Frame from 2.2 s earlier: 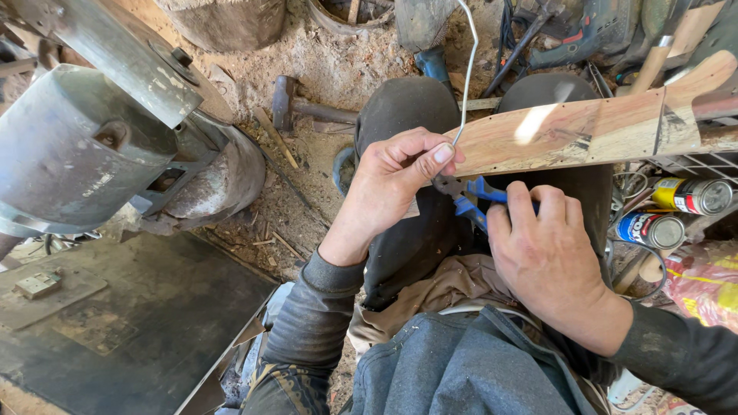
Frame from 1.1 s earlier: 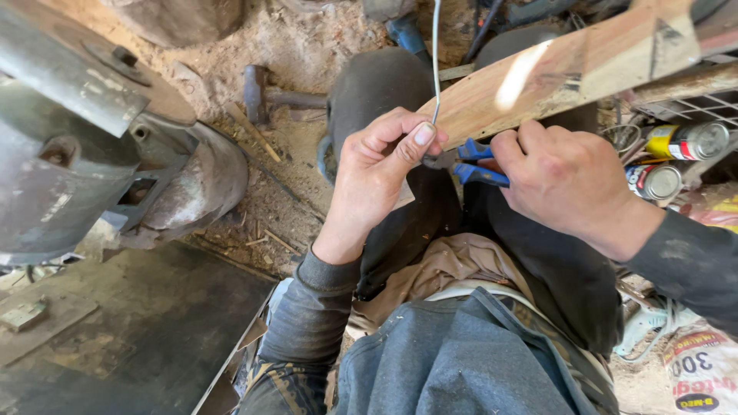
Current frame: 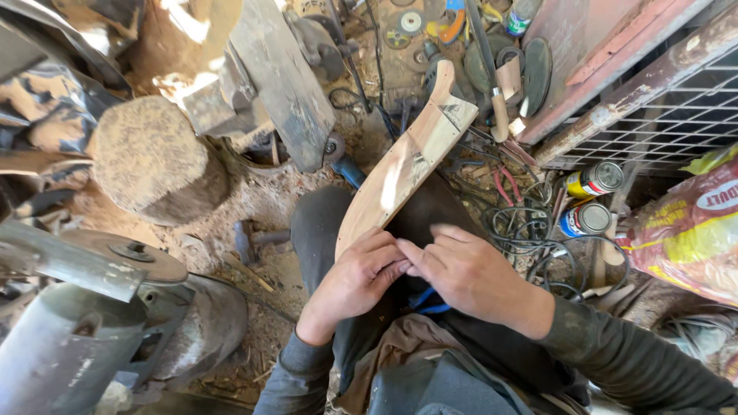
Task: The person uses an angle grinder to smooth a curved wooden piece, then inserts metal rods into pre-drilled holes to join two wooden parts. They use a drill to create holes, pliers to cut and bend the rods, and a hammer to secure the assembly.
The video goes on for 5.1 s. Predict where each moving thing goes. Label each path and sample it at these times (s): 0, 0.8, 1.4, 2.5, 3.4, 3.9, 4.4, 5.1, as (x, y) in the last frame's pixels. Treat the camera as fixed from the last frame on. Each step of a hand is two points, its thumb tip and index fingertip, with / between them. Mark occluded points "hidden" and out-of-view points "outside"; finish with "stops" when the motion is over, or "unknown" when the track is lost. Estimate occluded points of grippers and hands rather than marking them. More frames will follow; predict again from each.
curved wooden sheath: (401, 167) (344, 151) (240, 26) (137, 85) (141, 118) (147, 127) (130, 127) (162, 97)
curved knife with wooden handle: (488, 63) (488, 63) (488, 63) (469, 45) (413, 101) (404, 197) (385, 192) (163, 113)
left hand: (411, 269)/(408, 261) (275, 135)/(306, 70) (239, 31)/(280, 17) (164, 99)/(157, 77) (54, 101)/(125, 84) (121, 120)/(134, 115) (100, 126)/(118, 115) (145, 59)/(159, 70)
right hand: (408, 275)/(399, 242) (512, 98)/(516, 61) (350, 120)/(363, 130) (475, 111)/(517, 103) (477, 184)/(484, 173) (504, 247)/(517, 236) (498, 246)/(503, 229) (341, 199)/(351, 178)

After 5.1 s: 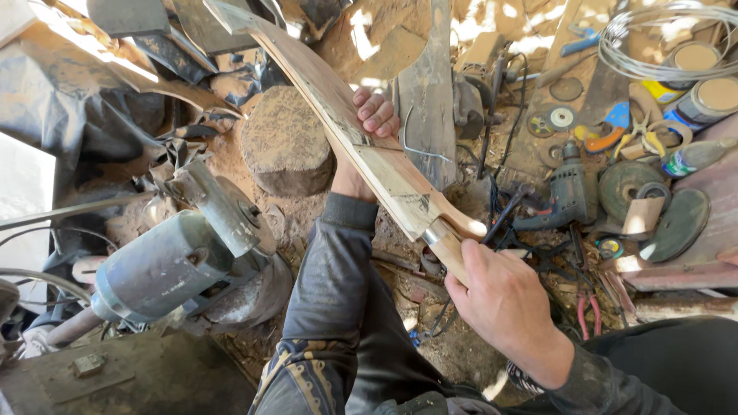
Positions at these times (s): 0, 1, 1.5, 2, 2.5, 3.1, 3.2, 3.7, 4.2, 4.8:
curved wooden sheath: (346, 121) (290, 112) (335, 121) (351, 109) (385, 120) (456, 130) (461, 131) (464, 133) (453, 147) (468, 161)
curved knife with wooden handle: (421, 219) (427, 253) (638, 203) (606, 177) (601, 187) stops
left hand: (350, 89)/(356, 103) (284, 104)/(311, 107) (295, 91)/(332, 105) (333, 94)/(369, 93) (388, 118)/(416, 76) (468, 128)/(495, 98) (474, 133)/(501, 101) (487, 116)/(468, 104) (474, 140)/(475, 102) (419, 105)/(463, 109)
right hand: (449, 274)/(469, 262) (486, 350)/(499, 334) (640, 282)/(653, 285) (602, 233)/(614, 222) (537, 161)/(538, 162) (471, 222)/(462, 203) (472, 223)/(469, 198) (468, 226)/(474, 220) (457, 235)/(479, 203) (491, 235)/(503, 193)

